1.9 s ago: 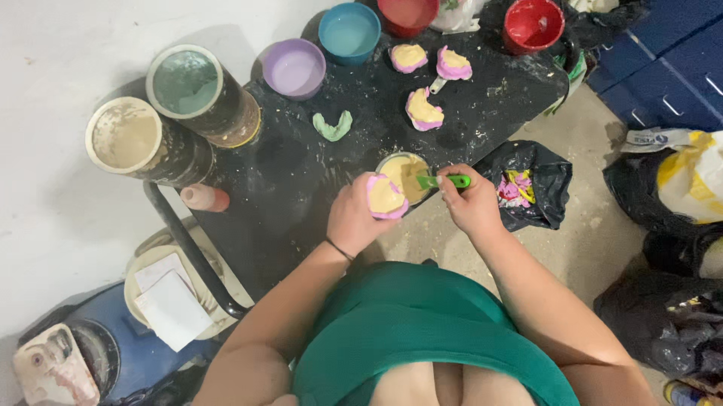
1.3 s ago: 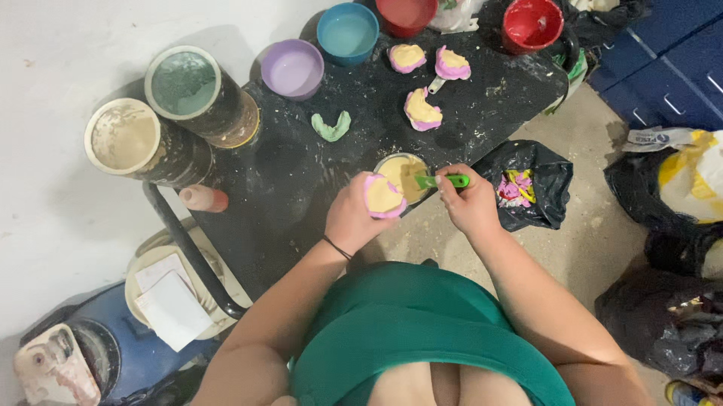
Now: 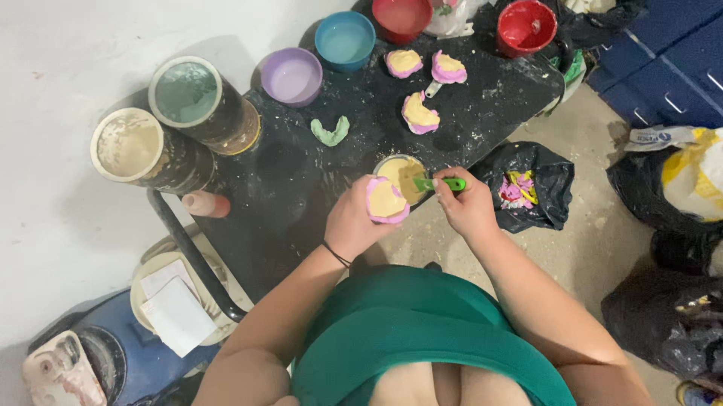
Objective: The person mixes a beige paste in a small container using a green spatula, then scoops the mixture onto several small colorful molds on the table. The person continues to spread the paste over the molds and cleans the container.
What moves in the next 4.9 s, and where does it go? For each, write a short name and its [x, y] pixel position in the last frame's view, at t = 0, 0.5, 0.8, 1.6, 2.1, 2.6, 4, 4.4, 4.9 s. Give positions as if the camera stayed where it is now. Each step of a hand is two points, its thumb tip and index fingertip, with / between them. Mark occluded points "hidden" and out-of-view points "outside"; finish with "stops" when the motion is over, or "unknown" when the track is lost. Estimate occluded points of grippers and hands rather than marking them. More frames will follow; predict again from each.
pink dental impression mold: [386, 200] [382, 198] [385, 201] [387, 176] [368, 177] [366, 181] [381, 185] [373, 188] [368, 179]
green spatula: [435, 184] [436, 185] [435, 186] [435, 161] [436, 171] [432, 194] [448, 195] [429, 190] [436, 197]
left hand: [405, 222]/[375, 176] [399, 222]/[371, 175] [404, 221]/[374, 176] [387, 211]/[390, 148] [387, 197]/[354, 152] [388, 197]/[362, 170] [402, 209]/[369, 159] [394, 207]/[361, 169] [391, 194]/[358, 160]
right hand: [438, 184]/[436, 180] [439, 185]/[437, 181] [438, 188]/[437, 183] [438, 162]/[440, 153] [441, 176]/[440, 166] [452, 185]/[447, 186] [462, 209]/[459, 195] [429, 193]/[429, 185] [460, 191]/[449, 193]

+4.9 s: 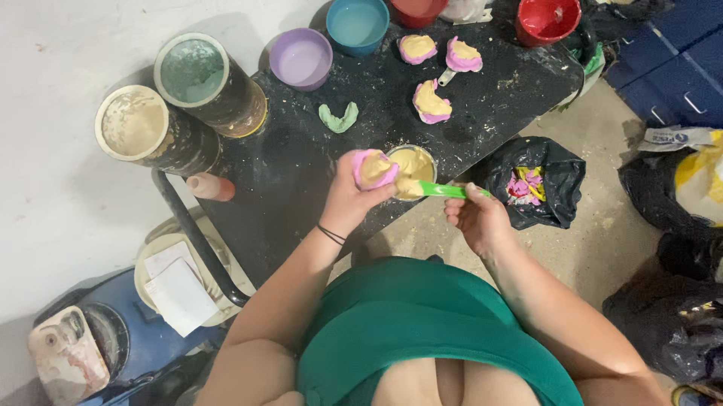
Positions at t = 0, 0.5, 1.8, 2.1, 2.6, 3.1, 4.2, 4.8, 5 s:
pink dental impression mold: [374, 169] [389, 170] [375, 169] [360, 166] [391, 175] [392, 175] [391, 170] [368, 163] [367, 169]
green spatula: [443, 191] [436, 193] [433, 195] [434, 191] [434, 199] [428, 199] [445, 186] [461, 172] [435, 184]
left hand: [397, 186]/[365, 150] [408, 195]/[375, 146] [399, 184]/[363, 146] [385, 182]/[349, 146] [410, 199]/[375, 150] [413, 200]/[380, 149] [415, 197]/[376, 143] [390, 187]/[351, 138] [389, 193]/[350, 145]
right hand: [467, 184]/[456, 187] [440, 213]/[442, 193] [438, 199]/[434, 190] [461, 192]/[449, 189] [441, 219]/[440, 201] [440, 213]/[434, 203] [460, 204]/[454, 192] [475, 182]/[473, 171] [445, 191]/[444, 183]

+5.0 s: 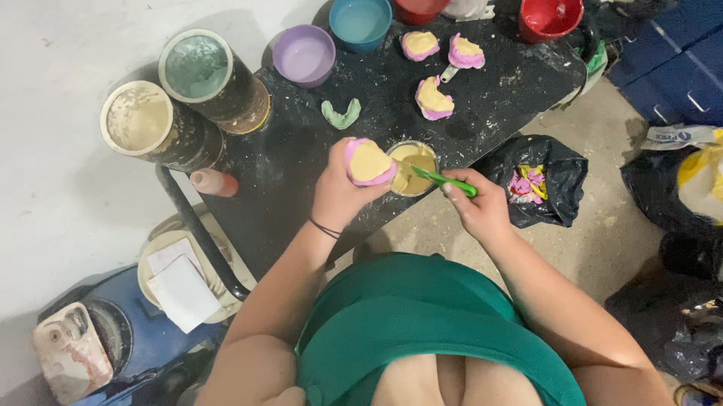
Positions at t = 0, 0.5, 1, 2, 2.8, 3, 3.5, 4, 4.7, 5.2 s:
pink dental impression mold: [369, 162] [369, 162] [380, 166] [391, 164] [389, 166] [387, 164] [388, 166] [387, 167] [370, 110] [390, 73]
green spatula: [437, 178] [433, 191] [444, 180] [435, 192] [441, 190] [446, 190] [448, 185] [450, 185] [441, 175] [438, 171]
left hand: [392, 186]/[353, 139] [394, 180]/[359, 142] [402, 191]/[365, 137] [409, 192]/[374, 136] [412, 195]/[376, 136] [410, 194]/[373, 135] [413, 195]/[375, 135] [409, 196]/[372, 136] [388, 138]/[356, 88] [402, 94]/[377, 54]
right hand: [448, 185]/[446, 178] [449, 190]/[443, 184] [456, 196]/[459, 176] [450, 210]/[446, 197] [456, 210]/[454, 198] [464, 209]/[461, 197] [463, 202]/[458, 189] [464, 201]/[461, 190] [450, 180]/[450, 170] [438, 178]/[444, 162]

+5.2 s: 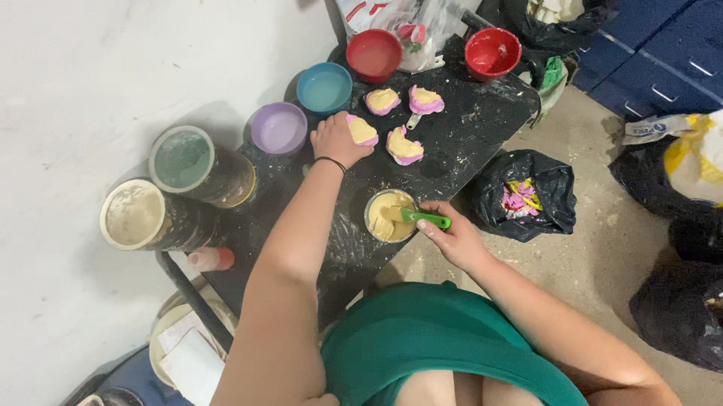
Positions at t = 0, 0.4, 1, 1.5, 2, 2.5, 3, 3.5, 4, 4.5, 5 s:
green spatula: [418, 217] [419, 217] [416, 196] [405, 247] [331, 269] [233, 305] [251, 315] [289, 280] [299, 261] [248, 267] [243, 257]
small metal mixing cup: [391, 215] [391, 215] [388, 221] [389, 247] [356, 277] [257, 319] [246, 302] [283, 270] [279, 260] [288, 268] [277, 268]
left hand: [373, 149]/[345, 118] [373, 155]/[342, 117] [363, 203]/[382, 194] [363, 239]/[374, 228] [338, 268]/[339, 246] [238, 316]/[240, 286] [215, 304]/[223, 272] [247, 264]/[263, 244] [248, 257]/[254, 243] [260, 256]/[272, 240] [257, 262]/[253, 250]
right hand: [419, 224]/[422, 207] [417, 216]/[418, 204] [410, 197]/[400, 186] [429, 244]/[423, 231] [349, 250]/[339, 251] [262, 284]/[239, 287] [288, 319]/[266, 311] [323, 271]/[294, 278] [317, 263]/[314, 260] [257, 248]/[235, 249] [260, 240]/[242, 242]

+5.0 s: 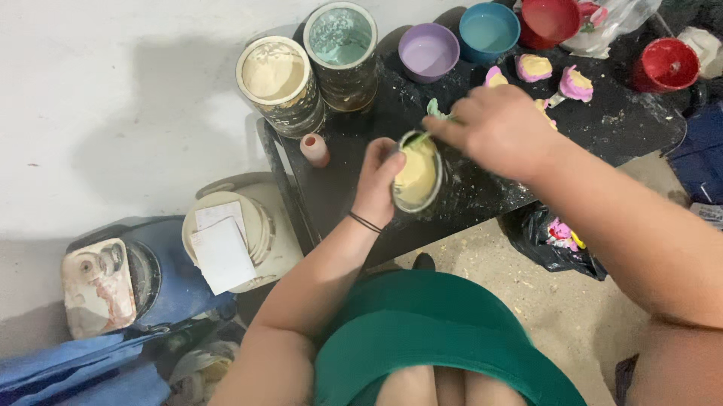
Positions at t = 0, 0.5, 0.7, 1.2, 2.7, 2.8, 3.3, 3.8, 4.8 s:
green spatula: [424, 138] [395, 167] [393, 165] [385, 184] [393, 119] [392, 121] [405, 127] [387, 170] [389, 191]
small metal mixing cup: [416, 171] [390, 160] [388, 162] [368, 164] [370, 218] [369, 218] [364, 209] [374, 178] [397, 172]
left hand: [405, 156]/[396, 146] [369, 147]/[378, 129] [368, 146]/[377, 130] [355, 153]/[352, 134] [342, 201]/[359, 190] [344, 200]/[359, 189] [330, 197]/[352, 185] [347, 161]/[360, 150] [373, 154]/[385, 141]
right hand: [451, 127]/[433, 121] [430, 170]/[414, 164] [432, 166]/[414, 160] [397, 205]/[398, 192] [414, 112]/[414, 113] [410, 119]/[403, 114] [418, 133]/[418, 125] [417, 172]/[402, 162] [415, 217]/[406, 206]

